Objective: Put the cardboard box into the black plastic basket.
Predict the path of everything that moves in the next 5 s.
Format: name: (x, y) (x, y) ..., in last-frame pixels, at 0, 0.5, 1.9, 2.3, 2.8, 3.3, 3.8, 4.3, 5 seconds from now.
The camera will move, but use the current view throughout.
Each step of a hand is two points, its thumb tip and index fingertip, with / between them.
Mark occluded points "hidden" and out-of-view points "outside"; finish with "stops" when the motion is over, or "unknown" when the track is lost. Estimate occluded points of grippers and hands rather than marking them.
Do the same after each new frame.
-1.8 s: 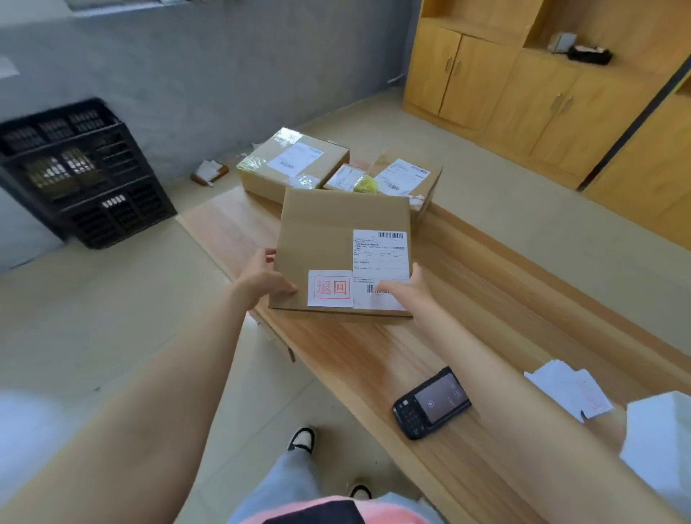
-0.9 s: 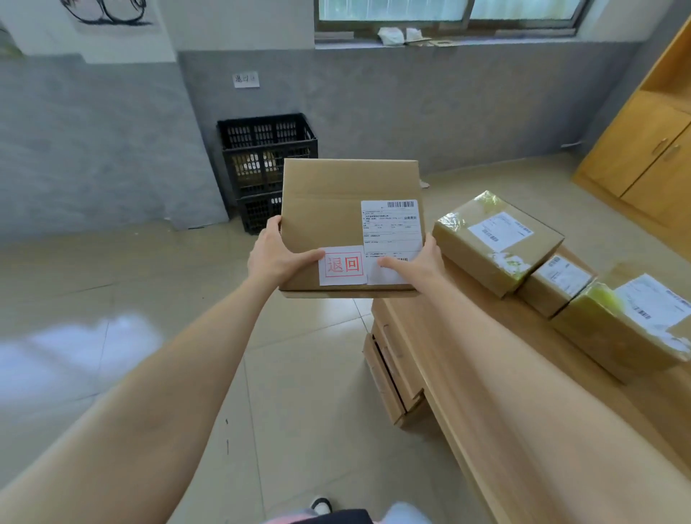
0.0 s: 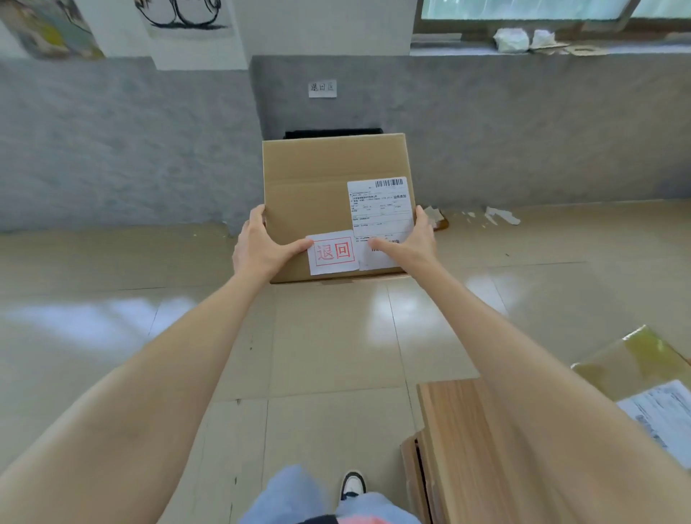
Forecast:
flat cardboard box with red return sticker: (338, 207) (309, 155) (333, 74) (329, 89) (323, 123) (319, 153) (318, 161) stops
left hand: (312, 237)/(264, 206) (290, 180)/(254, 160) (321, 92)/(297, 84) (318, 104)/(297, 96) (313, 135)/(296, 128) (308, 164)/(292, 156) (307, 170)/(292, 162) (308, 165)/(299, 157) (320, 73)/(311, 63)
right hand: (369, 240)/(419, 205) (333, 182)/(370, 156) (350, 92)/(369, 81) (346, 105)/(363, 98) (338, 138)/(352, 132) (334, 166)/(344, 161) (332, 175)/(343, 168) (329, 169)/(338, 160) (340, 73)/(349, 61)

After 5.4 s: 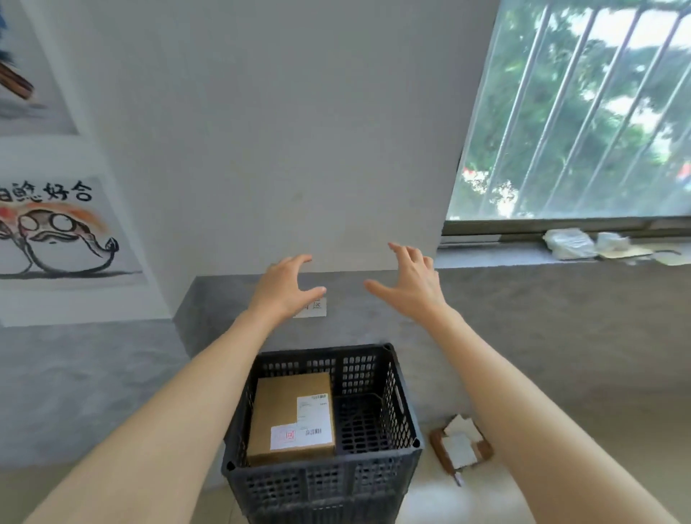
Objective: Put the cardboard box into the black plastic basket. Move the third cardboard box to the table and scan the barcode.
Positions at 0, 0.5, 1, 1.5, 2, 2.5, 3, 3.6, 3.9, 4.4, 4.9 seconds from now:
left hand: (325, 288)/(311, 256) (403, 367)/(402, 308) outside unknown
right hand: (365, 277)/(392, 240) (451, 382)/(518, 334) unknown

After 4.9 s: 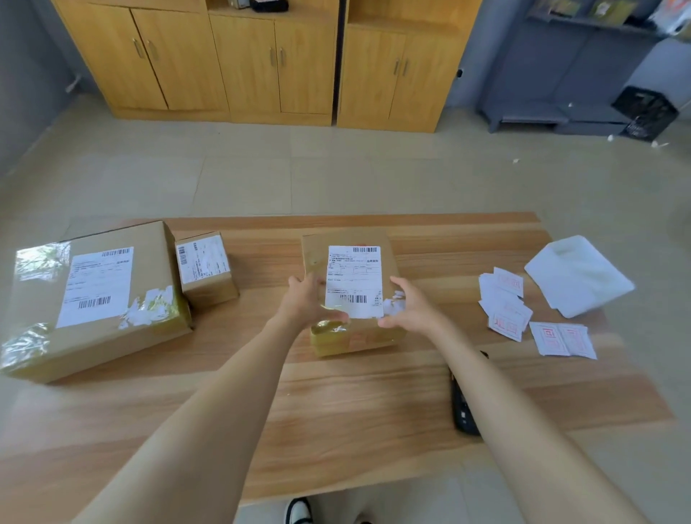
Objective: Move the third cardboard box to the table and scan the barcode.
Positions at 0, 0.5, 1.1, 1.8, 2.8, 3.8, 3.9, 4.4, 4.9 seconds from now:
medium cardboard box with yellow tape and shipping label: (352, 290) (353, 290) (354, 288) (351, 289) (355, 284) (355, 278) (354, 277) stops
black handheld barcode scanner: (464, 402) (464, 402) (475, 390) (474, 388) (424, 420) (436, 425) (439, 426) (438, 418) (437, 420)
left hand: (349, 320)/(324, 277) (349, 328)/(330, 282) (350, 346)/(327, 289) (353, 367)/(326, 304) (365, 360)/(340, 303) (368, 355)/(342, 295) (369, 354)/(342, 293) stops
right hand: (377, 327)/(391, 279) (383, 328)/(398, 282) (449, 408)/(487, 372) (450, 390)/(449, 383) (405, 447)/(400, 410) (420, 460)/(415, 409) (427, 463)/(415, 407) (422, 453)/(417, 409) (422, 455)/(415, 409)

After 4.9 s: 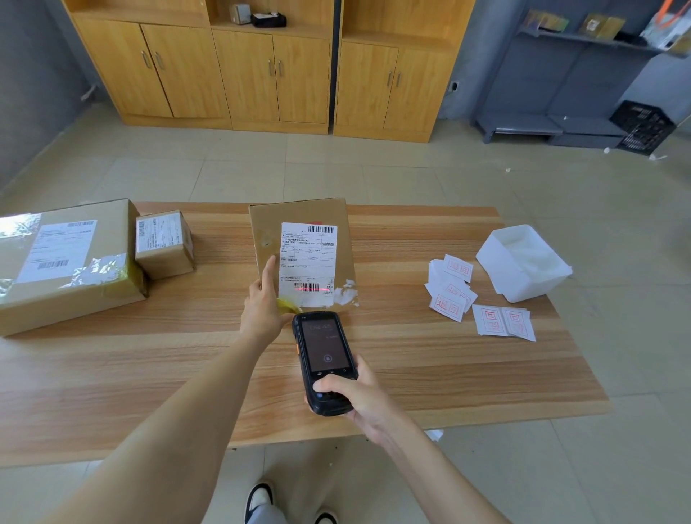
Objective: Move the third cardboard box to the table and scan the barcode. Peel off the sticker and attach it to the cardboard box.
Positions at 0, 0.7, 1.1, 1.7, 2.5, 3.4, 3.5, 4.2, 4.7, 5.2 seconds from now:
black handheld barcode scanner: (326, 361) (328, 362) (323, 356) (318, 351) (310, 349) (391, 336) (391, 334) (394, 337) (398, 339) (401, 334)
left hand: (296, 315)/(270, 256) (297, 315)/(270, 252) (296, 309)/(270, 249) (293, 309)/(270, 250) (292, 310)/(271, 251) (292, 292)/(272, 233) (289, 288)/(274, 230) (286, 279)/(275, 232) (289, 278)/(272, 229) (311, 246)/(286, 201)
right hand: (313, 394)/(321, 360) (314, 391)/(324, 358) (311, 387)/(321, 352) (303, 376)/(315, 350) (295, 373)/(312, 352) (372, 349)/(403, 334) (373, 350)/(404, 333) (380, 367)/(401, 336) (385, 365)/(406, 341) (453, 321)/(466, 306)

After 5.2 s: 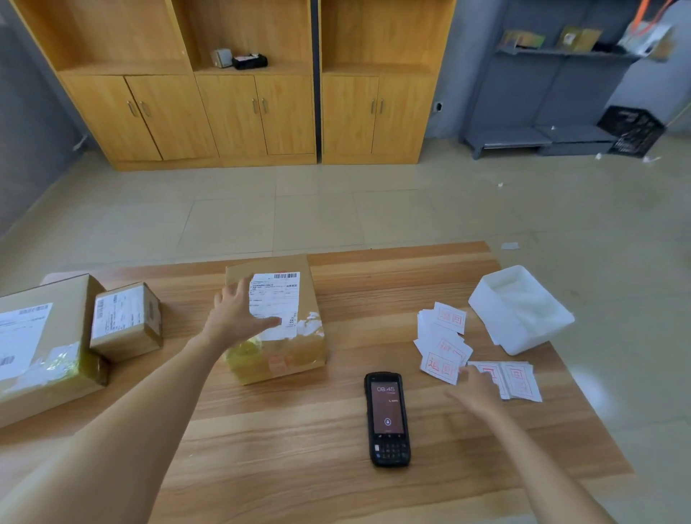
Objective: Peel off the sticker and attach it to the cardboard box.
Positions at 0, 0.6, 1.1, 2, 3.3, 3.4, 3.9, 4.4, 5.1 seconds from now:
strip of red-printed stickers on white backing: (506, 380) (504, 382) (494, 382) (498, 392) (449, 316) (448, 322) (445, 325) stops
left hand: (279, 321)/(250, 273) (445, 308)/(426, 271) (474, 338)/(455, 305) (483, 358)/(468, 334) (446, 290)/(452, 289) (451, 294)/(456, 294) (451, 305)/(446, 307) (448, 309)/(442, 312) (442, 311)/(439, 318)
right hand: (446, 390)/(460, 368) (523, 369)/(526, 350) (520, 370)/(508, 353) (521, 369)/(513, 372) (451, 284)/(459, 307) (452, 290)/(465, 311) (455, 309)/(455, 316) (449, 314)/(448, 320) (446, 313)/(447, 319)

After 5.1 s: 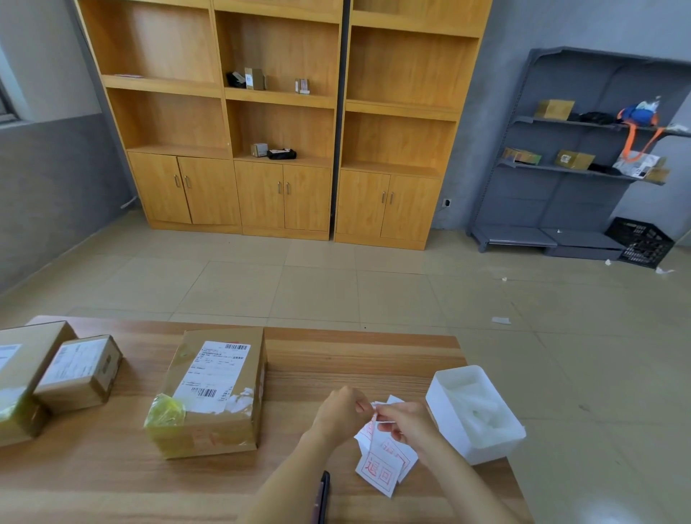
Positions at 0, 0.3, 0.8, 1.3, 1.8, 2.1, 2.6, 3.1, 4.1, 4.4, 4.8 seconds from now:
strip of red-printed stickers on white backing: (375, 425) (374, 425) (370, 423) (372, 420) (373, 410) (372, 400) (374, 383) (377, 362) (390, 340) (398, 331) (415, 348)
single white return sticker: hidden hidden hidden hidden hidden hidden hidden hidden (359, 356) (357, 344) (344, 348)
left hand: (369, 405)/(369, 412) (375, 403)/(368, 410) (364, 406)/(363, 411) (366, 405)/(363, 411) (363, 393)/(364, 402) (365, 380)/(366, 388) (365, 377)/(362, 379) (362, 357)/(362, 360) (339, 339)/(339, 343) (330, 335)/(330, 338) (318, 333)/(321, 335)
right hand: (375, 408)/(375, 415) (372, 408)/(371, 413) (372, 412)/(369, 416) (373, 408)/(370, 414) (373, 393)/(371, 400) (371, 381)/(370, 388) (371, 380)/(370, 386) (371, 361)/(372, 367) (398, 342)/(398, 348) (413, 339)/(412, 345) (434, 342)/(430, 345)

